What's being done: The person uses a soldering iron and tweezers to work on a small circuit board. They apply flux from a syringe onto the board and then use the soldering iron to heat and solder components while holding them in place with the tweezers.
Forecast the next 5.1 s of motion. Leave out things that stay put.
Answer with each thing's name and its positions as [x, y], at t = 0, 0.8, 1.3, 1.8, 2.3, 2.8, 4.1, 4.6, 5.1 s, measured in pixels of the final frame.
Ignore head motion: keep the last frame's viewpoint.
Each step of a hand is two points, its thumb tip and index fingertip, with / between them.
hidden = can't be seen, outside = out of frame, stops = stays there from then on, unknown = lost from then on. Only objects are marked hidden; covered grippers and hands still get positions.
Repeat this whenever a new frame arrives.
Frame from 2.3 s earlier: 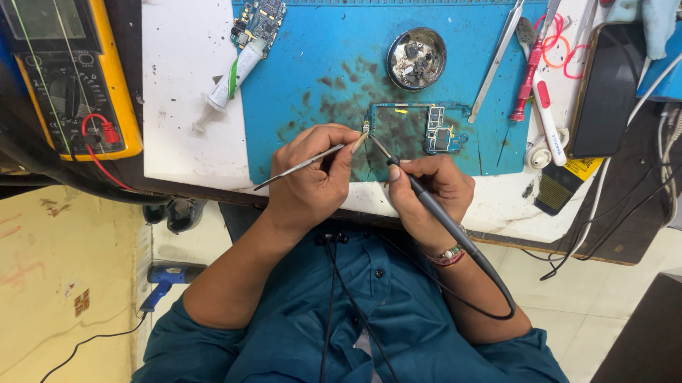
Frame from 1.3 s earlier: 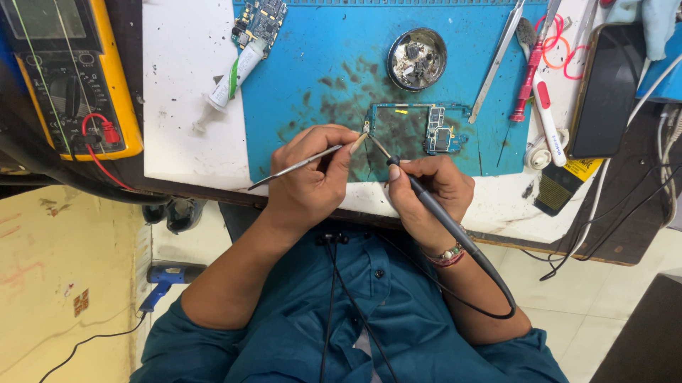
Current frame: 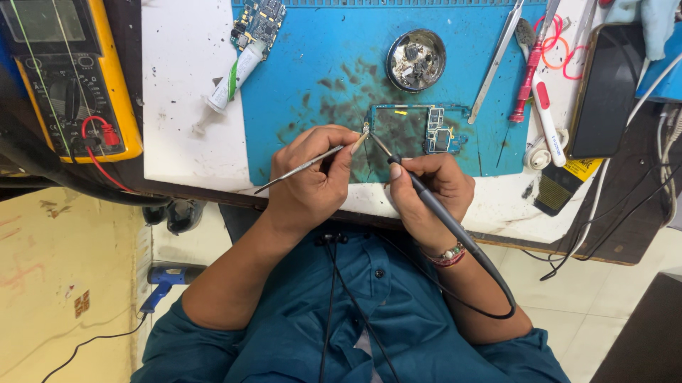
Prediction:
grey soldering iron: [432, 202] [431, 201] [431, 200] [431, 200] [431, 200] [439, 197] [477, 112] stops
thin dark-tipped metal tweezers: [306, 166] [305, 166] [305, 166] [306, 166] [306, 166] [301, 167] [596, 112] [572, 87] [574, 88]
white flux syringe with green label: [235, 78] [235, 78] [235, 78] [235, 78] [235, 78] [235, 78] [235, 78] [277, 116] [320, 117]
left hand: [352, 143]/[350, 138] [353, 142]/[351, 138] [354, 143]/[352, 138] [354, 142]/[351, 138] [353, 143]/[352, 139] [349, 140]/[347, 136] [232, 101]/[181, 76] [274, 137]/[255, 109] [312, 138]/[299, 111]
right hand: [396, 166]/[407, 165] [395, 164]/[405, 165] [396, 163]/[406, 163] [396, 164]/[406, 163] [395, 164]/[406, 162] [406, 163]/[420, 157] [516, 154]/[521, 152] [547, 123]/[563, 115] [615, 21]/[621, 13]

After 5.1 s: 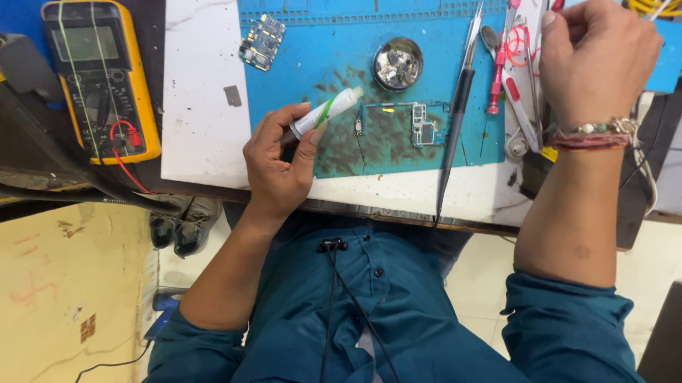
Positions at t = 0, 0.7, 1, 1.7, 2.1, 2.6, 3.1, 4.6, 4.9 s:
white flux syringe with green label: [323, 113] [329, 116] [327, 118] [335, 121] [334, 121] [336, 122] [335, 122] [283, 82] [283, 82]
flat silver tweezers: hidden hidden hidden [435, 96] [434, 98] [433, 100] [433, 101] [406, 129] [388, 183]
left hand: [316, 130]/[305, 107] [320, 132]/[311, 111] [318, 133]/[309, 112] [323, 135]/[315, 116] [322, 134]/[316, 115] [321, 135]/[317, 117] [322, 134]/[318, 116] [354, 138]/[344, 108] [375, 162]/[380, 139]
right hand: [556, 31]/[561, 26] [539, 48]/[543, 39] [564, 6]/[565, 7] [443, 98]/[446, 88] [439, 99]/[441, 92] [438, 101]/[443, 94] [439, 102]/[442, 94] [401, 141]/[415, 135] [380, 168]/[385, 157]

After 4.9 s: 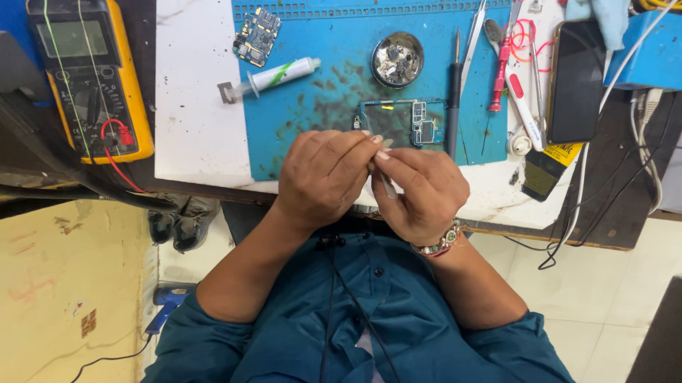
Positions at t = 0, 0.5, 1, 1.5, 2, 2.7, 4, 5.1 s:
grey soldering iron: [453, 106] [453, 106] [494, 99] [450, 152] [416, 189] [415, 185] stops
flat silver tweezers: [386, 181] [315, 112] [328, 119] [338, 126] [343, 130] [333, 126] [326, 123] [325, 123]
left hand: [373, 158]/[377, 136] [340, 118]/[328, 102] [351, 125]/[342, 112] [357, 131]/[347, 116] [358, 133]/[351, 119] [354, 129]/[344, 115] [348, 124]/[341, 114] [348, 125]/[340, 117]
right hand: [378, 165]/[382, 154] [452, 126]/[471, 113] [497, 128]/[490, 112] [444, 168]/[462, 145] [397, 173]/[407, 169] [397, 171]/[404, 168] stops

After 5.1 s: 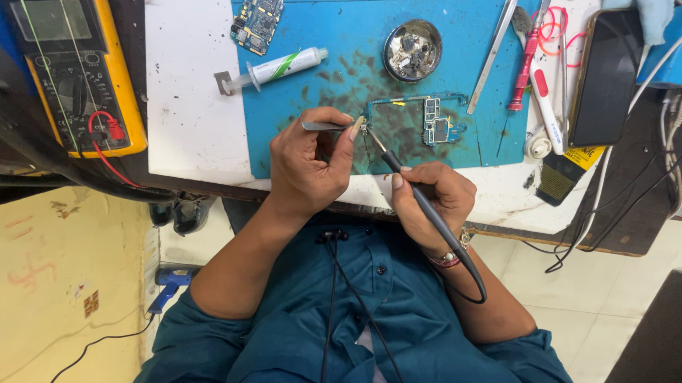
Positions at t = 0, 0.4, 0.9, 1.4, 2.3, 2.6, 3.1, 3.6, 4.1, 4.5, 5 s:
grey soldering iron: [421, 199] [434, 192] [425, 201] stops
right hand: [399, 176]/[408, 175] [414, 173]/[420, 160] [390, 166]/[403, 166] stops

